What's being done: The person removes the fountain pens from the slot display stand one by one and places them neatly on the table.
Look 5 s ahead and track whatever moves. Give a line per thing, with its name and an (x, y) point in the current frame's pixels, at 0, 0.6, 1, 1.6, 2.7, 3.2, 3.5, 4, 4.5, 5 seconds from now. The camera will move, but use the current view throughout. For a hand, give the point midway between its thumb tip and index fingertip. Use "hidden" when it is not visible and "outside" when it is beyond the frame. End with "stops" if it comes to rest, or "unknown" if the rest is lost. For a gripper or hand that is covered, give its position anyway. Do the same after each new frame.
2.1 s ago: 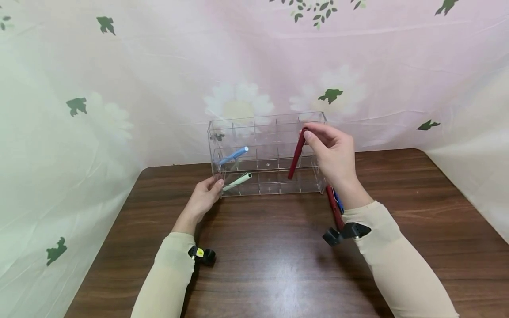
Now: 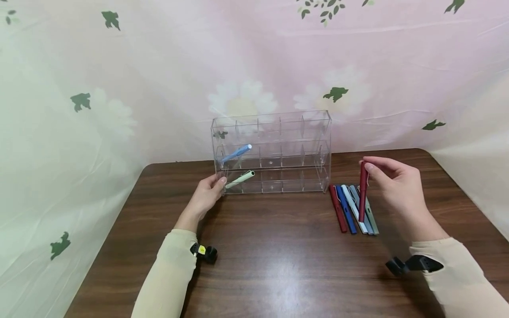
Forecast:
dark red fountain pen: (363, 192) (374, 199) (379, 204) (378, 207) (372, 209) stops
right hand: (372, 162) (381, 170) (384, 174) (382, 180) (378, 186) (378, 176) (365, 171) (344, 169) (323, 168) (297, 171)

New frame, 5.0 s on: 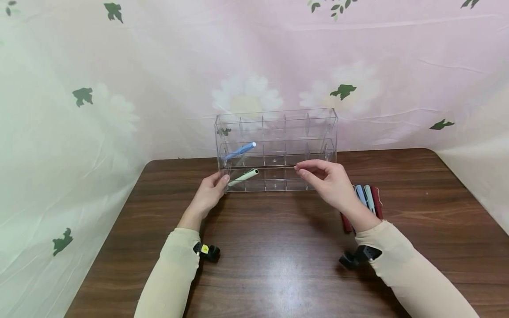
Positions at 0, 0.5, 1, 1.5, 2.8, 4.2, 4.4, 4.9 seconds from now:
pale green fountain pen: (243, 178) (243, 178) (243, 178) (243, 178) (246, 176) (292, 171) (297, 172) (309, 176)
right hand: (303, 170) (283, 173) (270, 174) (263, 171) (261, 169) (310, 152) (315, 153) (327, 156)

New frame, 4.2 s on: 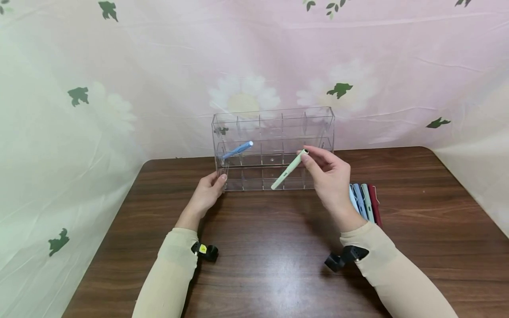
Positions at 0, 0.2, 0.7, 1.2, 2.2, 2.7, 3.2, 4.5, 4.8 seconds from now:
pale green fountain pen: (289, 170) (294, 171) (307, 175) (319, 179) (353, 184) (375, 188) (390, 198) (385, 211) (385, 211)
right hand: (307, 151) (311, 152) (323, 155) (337, 157) (371, 158) (391, 161) (401, 170) (389, 188) (389, 188)

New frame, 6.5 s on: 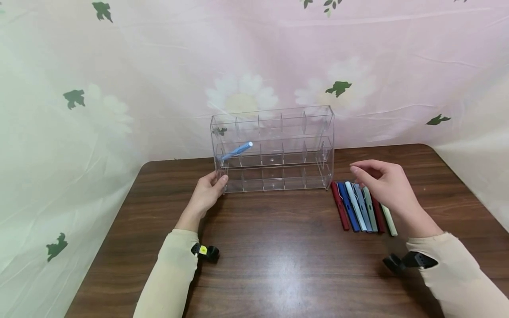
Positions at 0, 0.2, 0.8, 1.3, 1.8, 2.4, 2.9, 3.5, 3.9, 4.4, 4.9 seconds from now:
sky blue fountain pen with white end: (238, 151) (238, 151) (238, 151) (238, 151) (238, 151) (238, 151) (238, 151) (237, 150) (238, 150) (245, 145) (258, 138)
right hand: (358, 169) (346, 166) (318, 161) (299, 156) (283, 152) (271, 143) (262, 142) (252, 142) (251, 142) (260, 136) (275, 126)

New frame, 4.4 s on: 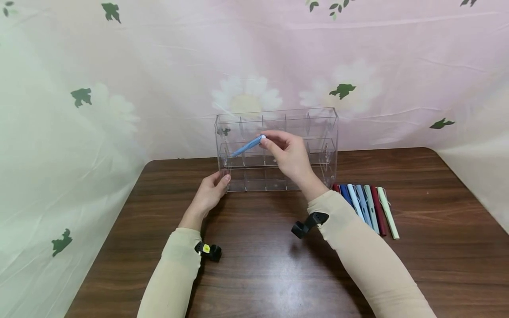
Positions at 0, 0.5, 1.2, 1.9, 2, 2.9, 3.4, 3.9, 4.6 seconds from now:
sky blue fountain pen with white end: (248, 146) (261, 139) (282, 145) (308, 152) (313, 155) (351, 170) (368, 181) (387, 191) (404, 209)
right hand: (264, 136) (279, 127) (299, 128) (325, 133) (330, 134) (365, 142) (381, 152) (399, 162) (407, 179)

